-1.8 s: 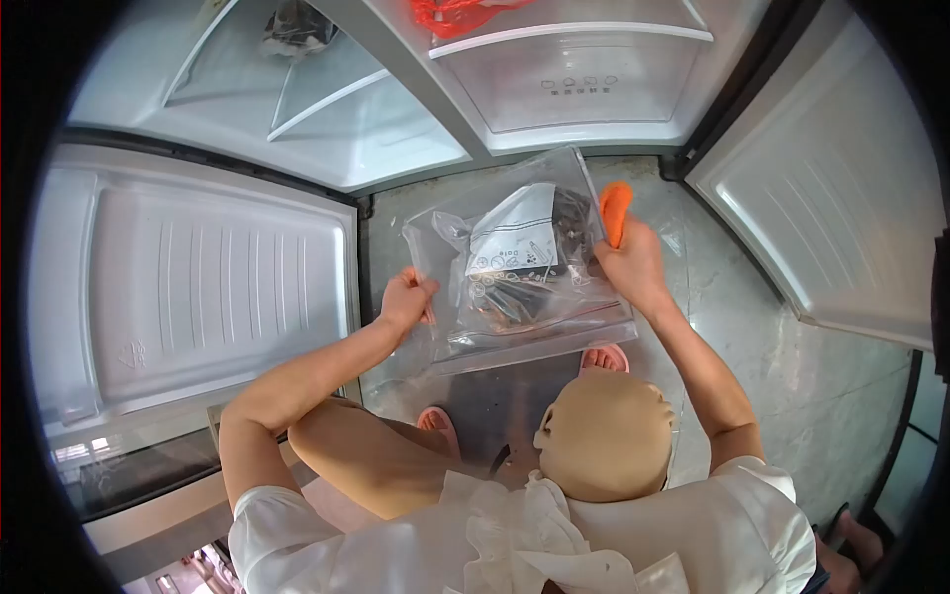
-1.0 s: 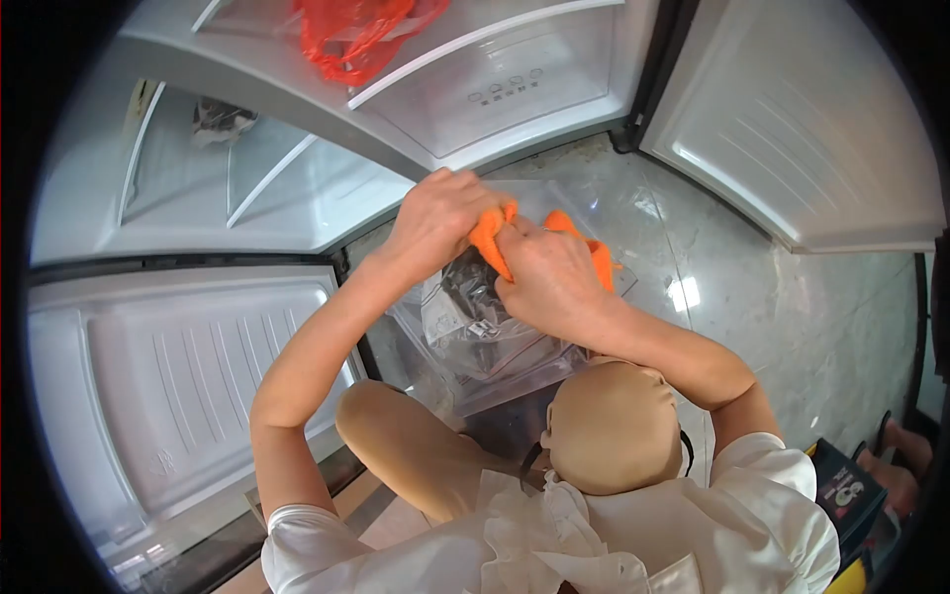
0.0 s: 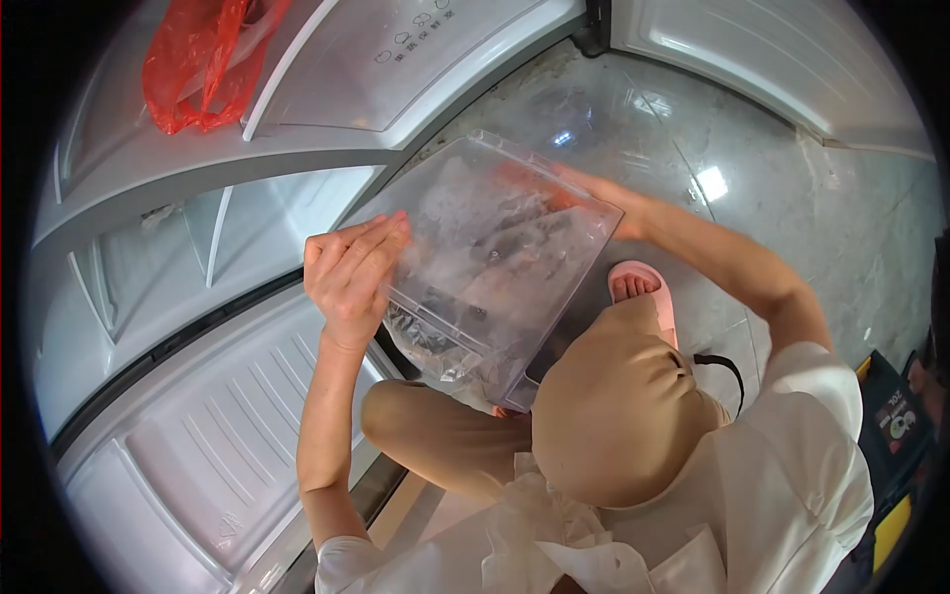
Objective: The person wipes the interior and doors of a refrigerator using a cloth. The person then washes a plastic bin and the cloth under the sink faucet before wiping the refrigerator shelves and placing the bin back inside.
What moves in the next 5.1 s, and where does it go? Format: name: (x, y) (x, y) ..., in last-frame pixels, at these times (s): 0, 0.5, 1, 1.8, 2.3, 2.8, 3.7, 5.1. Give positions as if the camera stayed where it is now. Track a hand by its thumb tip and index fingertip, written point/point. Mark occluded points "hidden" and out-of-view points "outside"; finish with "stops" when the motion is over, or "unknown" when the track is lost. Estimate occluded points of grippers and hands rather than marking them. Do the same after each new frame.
clear plastic drawer with bagged food: (484, 270) (483, 256) (475, 267) (431, 310) (457, 267) (407, 320) (412, 317) (424, 330)
orange cleaning cloth: (543, 184) (582, 190) (616, 196) (458, 229) (523, 172) (455, 210) (461, 246) (273, 214)
left hand: (398, 244)/(402, 228) (400, 222)/(404, 210) (387, 220)/(401, 209) (366, 253)/(327, 223) (420, 333)/(456, 330) (394, 380)/(400, 387) (392, 372)/(398, 382) (393, 383)/(393, 391)
right hand: (551, 163)/(515, 182) (537, 181)/(504, 200) (605, 145)/(576, 162) (477, 242)/(424, 206) (536, 186)/(488, 153) (471, 230)/(446, 210) (468, 260)/(435, 230) (255, 207)/(255, 201)

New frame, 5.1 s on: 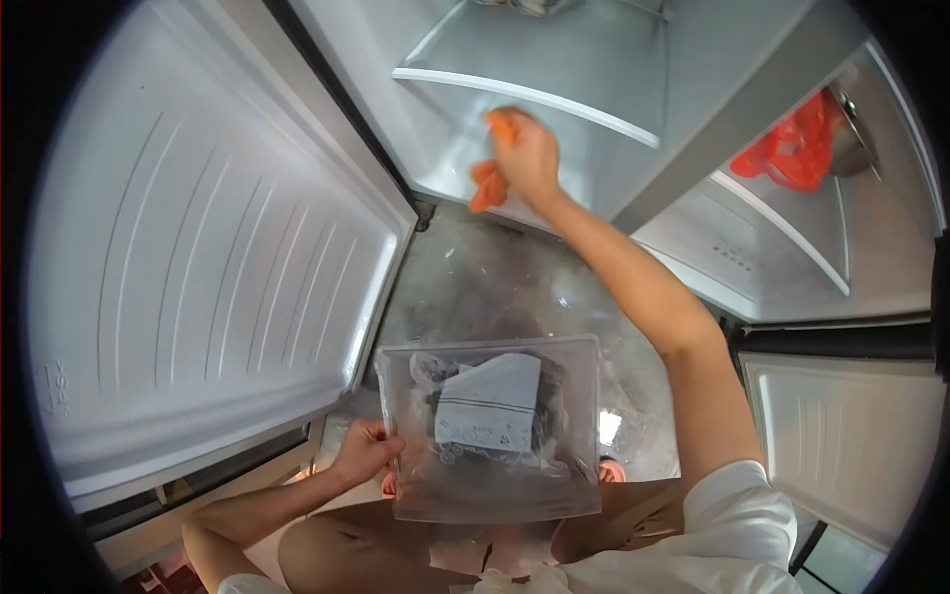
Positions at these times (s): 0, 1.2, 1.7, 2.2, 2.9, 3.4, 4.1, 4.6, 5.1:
clear plastic drawer with bagged food: (491, 431) (486, 425) (488, 428) (487, 426) (495, 360) (492, 319) (490, 285) (477, 280) (481, 304)
orange cleaning cloth: (493, 160) (484, 118) (526, 267) (609, 459) (644, 383) (630, 377) (623, 353) (614, 340) (629, 396)
left hand: (399, 442)/(396, 452) (400, 436)/(404, 439) (397, 437)/(394, 449) (396, 431)/(395, 440) (366, 356)/(366, 372) (335, 276)/(326, 281) (334, 214)/(327, 190) (433, 406)/(442, 393) (446, 340)/(467, 333)
right hand: (495, 127)/(495, 117) (474, 103)/(485, 98) (510, 252)/(510, 256) (578, 446)/(591, 444) (633, 361)/(638, 373) (629, 348)/(637, 356) (625, 317)/(628, 327) (615, 297)/(618, 315) (615, 346)/(629, 372)

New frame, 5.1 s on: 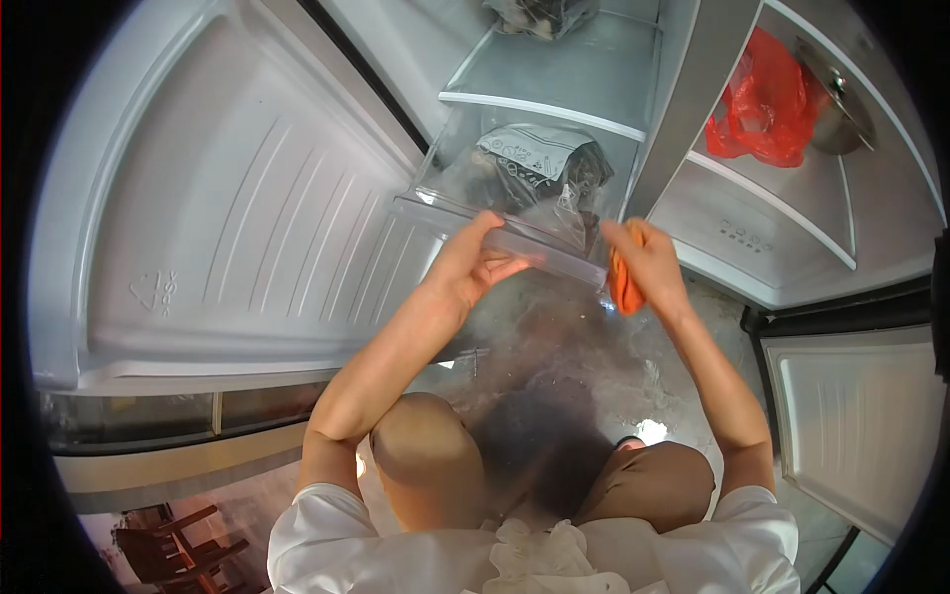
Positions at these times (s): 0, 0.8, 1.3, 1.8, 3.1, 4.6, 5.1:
clear plastic drawer with bagged food: (522, 196) (528, 194) (535, 196) (536, 186) (535, 193) (549, 145) (551, 136)
orange cleaning cloth: (625, 272) (601, 355) (579, 279) hidden (580, 305) (597, 288) (550, 218)
left hand: (499, 219)/(514, 229) (522, 174)/(507, 188) (523, 181)/(514, 206) (531, 185)/(540, 204) (533, 199)/(520, 211) (564, 149)/(558, 130) (519, 204)/(531, 201)
right hand: (608, 227)/(624, 254) (591, 312)/(587, 325) (607, 260)/(580, 245) (482, 239)/(471, 237) (610, 278)/(577, 277) (611, 297)/(600, 269) (576, 201)/(563, 199)

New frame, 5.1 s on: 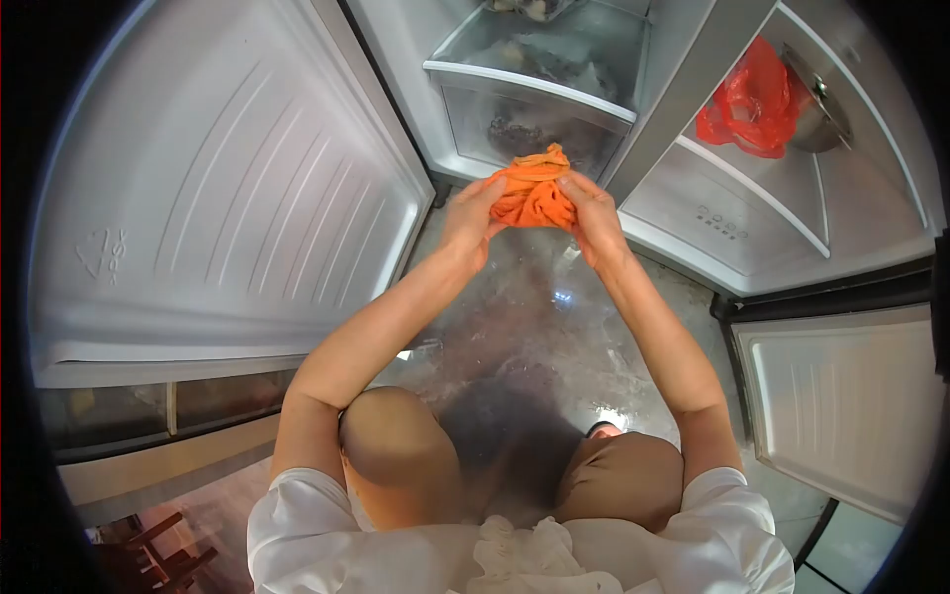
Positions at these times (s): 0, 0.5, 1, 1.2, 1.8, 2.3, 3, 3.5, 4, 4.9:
orange cleaning cloth: (533, 193) (546, 216) (583, 229) (547, 253) (468, 120) (551, 124) (492, 110) (559, 154) (543, 79) (588, 147)
left hand: (502, 177)/(513, 176) (444, 148)/(474, 143) (514, 222)/(534, 219) (520, 208)/(538, 207) (428, 73)/(443, 63) (549, 108)/(573, 99) (490, 90)/(505, 77) (534, 101)/(541, 92) (587, 100)/(575, 99) (575, 116)/(588, 107)
right hand: (562, 176)/(547, 175) (653, 201)/(631, 191) (675, 224)/(657, 208) (638, 242)/(621, 233) (681, 198)/(675, 178) (611, 137)/(610, 111) (619, 139)/(615, 129) (628, 141)/(619, 126) (620, 318)/(605, 317) (627, 338)/(617, 327)

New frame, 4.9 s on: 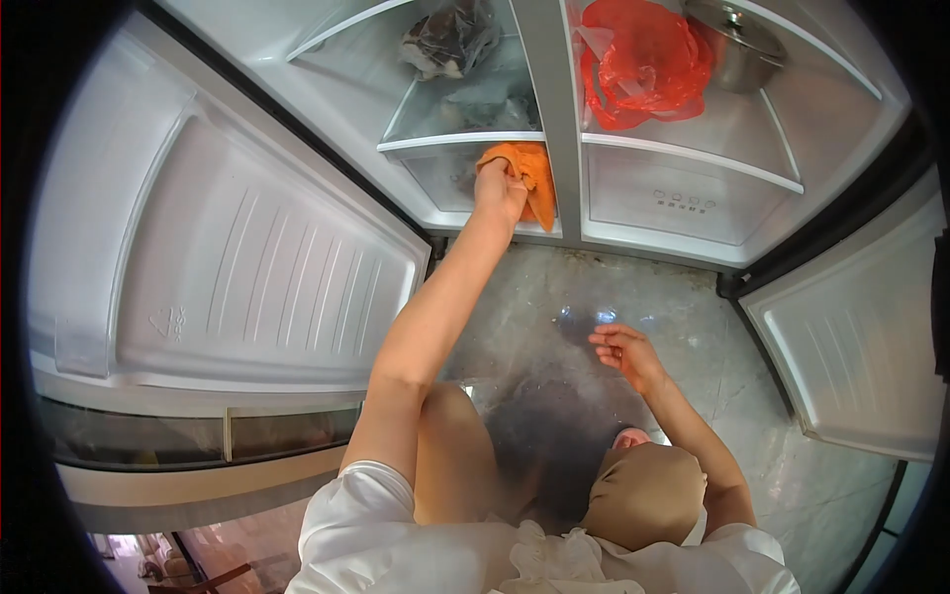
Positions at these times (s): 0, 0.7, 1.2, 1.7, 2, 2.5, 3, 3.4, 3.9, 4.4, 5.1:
orange cleaning cloth: (522, 175) (429, 178) (505, 258) (361, 76) (406, 274) (216, 133) (185, 179) (293, 131) (383, 196) (436, 260) (402, 270)
left hand: (502, 152)/(512, 140) (415, 167)/(420, 157) (492, 262)/(498, 240) (376, 374)/(378, 347) (333, 372)/(333, 364) (180, 396)/(187, 397) (181, 393)/(190, 384) (180, 392)/(193, 383) (181, 393)/(198, 389) (184, 398)/(202, 388) (185, 393)/(194, 393)
right hand: (610, 338)/(599, 330) (609, 334)/(598, 323) (501, 256)/(484, 259) (352, 91)/(361, 90) (397, 254)/(403, 255) (198, 165)/(206, 147) (167, 213)/(174, 192) (283, 129)/(292, 119) (374, 200)/(378, 201) (430, 267)/(429, 277) (389, 286)/(399, 275)

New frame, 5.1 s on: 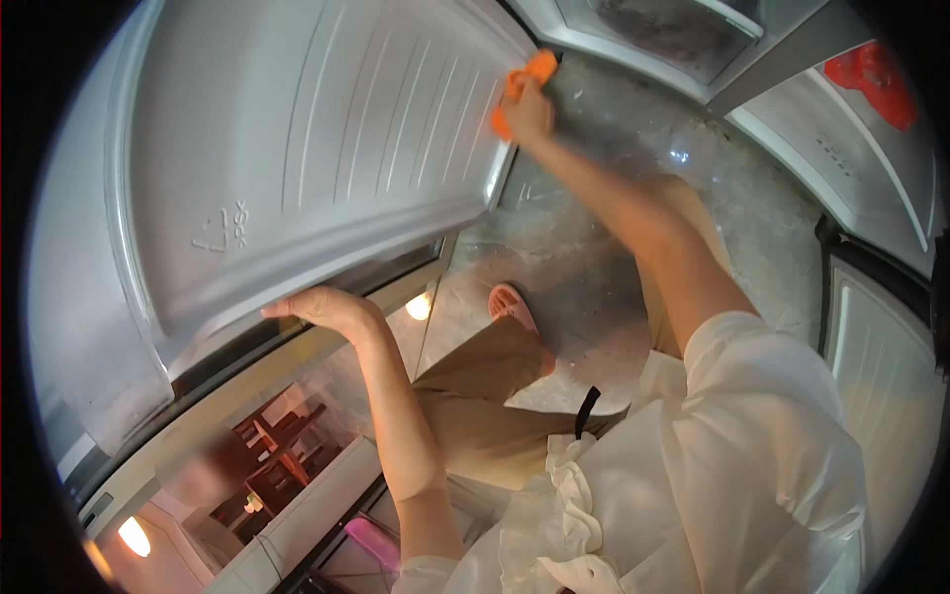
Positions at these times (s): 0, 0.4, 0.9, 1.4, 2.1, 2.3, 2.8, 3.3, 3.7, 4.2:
orange cleaning cloth: (521, 89) (498, 185) (293, 238) (209, 289) (205, 60) outside outside (537, 113) (339, 107) (417, 111)
left hand: (263, 307)/(264, 281) (258, 306)/(267, 273) (272, 310)/(285, 251) (306, 232)/(263, 260) (267, 318)/(273, 271) (267, 314)/(266, 267) (264, 309)/(274, 268) (262, 311)/(267, 266) (264, 313)/(259, 279) (262, 310)/(268, 261)
right hand: (502, 105)/(515, 94) (476, 203)/(481, 184) (318, 281)/(297, 262) (232, 323)/(197, 317) (189, 133)/(173, 83) (326, 28)/outside unknown

